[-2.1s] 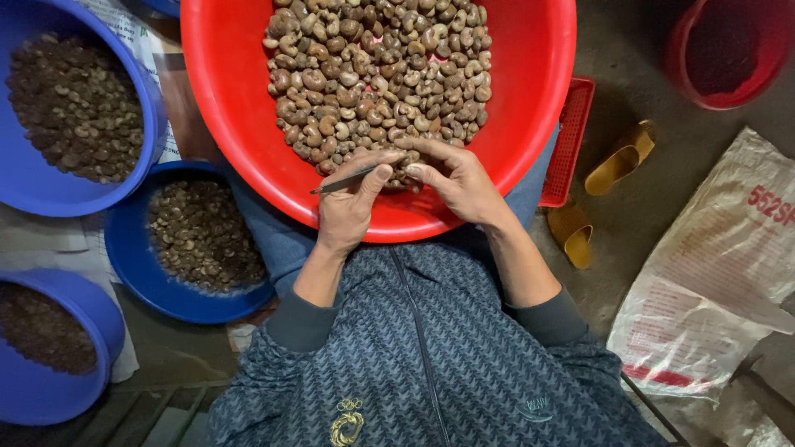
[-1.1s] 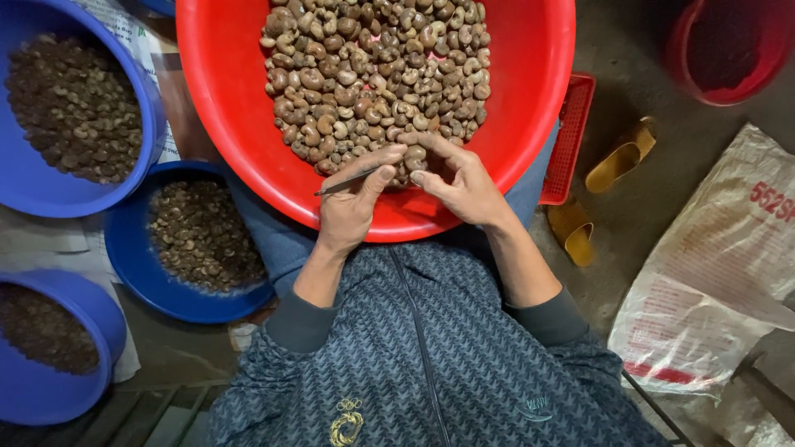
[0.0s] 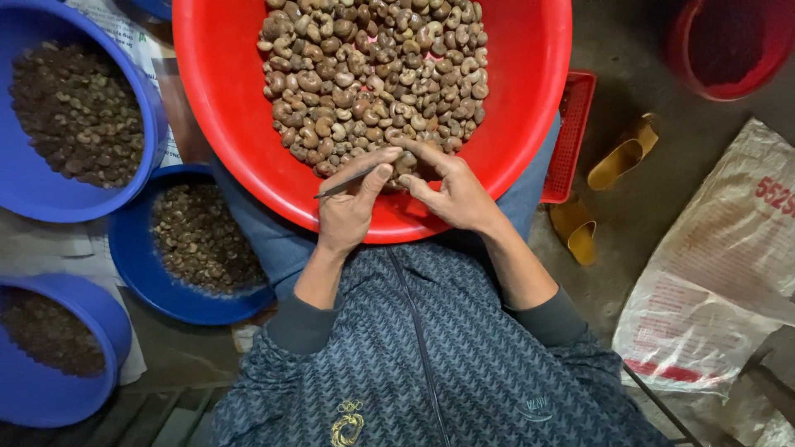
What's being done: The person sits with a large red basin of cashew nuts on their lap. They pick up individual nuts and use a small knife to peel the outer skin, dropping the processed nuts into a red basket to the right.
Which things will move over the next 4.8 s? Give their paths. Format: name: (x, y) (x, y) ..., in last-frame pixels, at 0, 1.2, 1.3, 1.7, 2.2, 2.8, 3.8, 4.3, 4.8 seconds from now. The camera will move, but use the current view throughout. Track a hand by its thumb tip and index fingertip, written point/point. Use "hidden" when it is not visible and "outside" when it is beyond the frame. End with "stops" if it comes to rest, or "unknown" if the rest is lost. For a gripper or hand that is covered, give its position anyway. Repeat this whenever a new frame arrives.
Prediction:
brown cashew nut: hidden hidden hidden hidden hidden (398, 146) (398, 154) (400, 160) (402, 163)
left hand: (392, 169)/(398, 157) (382, 161)/(391, 151) (381, 160)/(390, 151) (368, 162)/(378, 147) (371, 162)/(380, 147) (389, 158)/(398, 148) (385, 159)/(395, 150) (377, 168)/(388, 157) (381, 166)/(392, 159)
right hand: (405, 180)/(394, 139) (592, 137)/(612, 122) (596, 123)/(611, 101) (416, 127)/(413, 113) (428, 152)/(419, 131) (404, 158)/(406, 125) (398, 170)/(399, 145) (405, 169)/(400, 145) (404, 167)/(401, 140)

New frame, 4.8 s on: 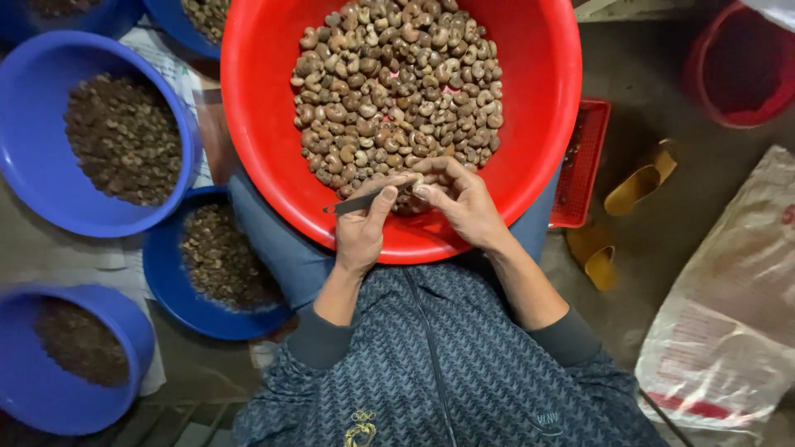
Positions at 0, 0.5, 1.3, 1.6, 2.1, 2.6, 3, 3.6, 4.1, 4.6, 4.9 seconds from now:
right hand: (421, 189)/(419, 164) (424, 190)/(425, 162) (597, 148)/(596, 150) (584, 155)/(605, 145) (473, 151)/(467, 147) (451, 179)/(451, 170) (415, 183)/(417, 164) (422, 184)/(420, 156) (420, 189)/(421, 159) (419, 189)/(424, 158) (420, 184)/(430, 159)

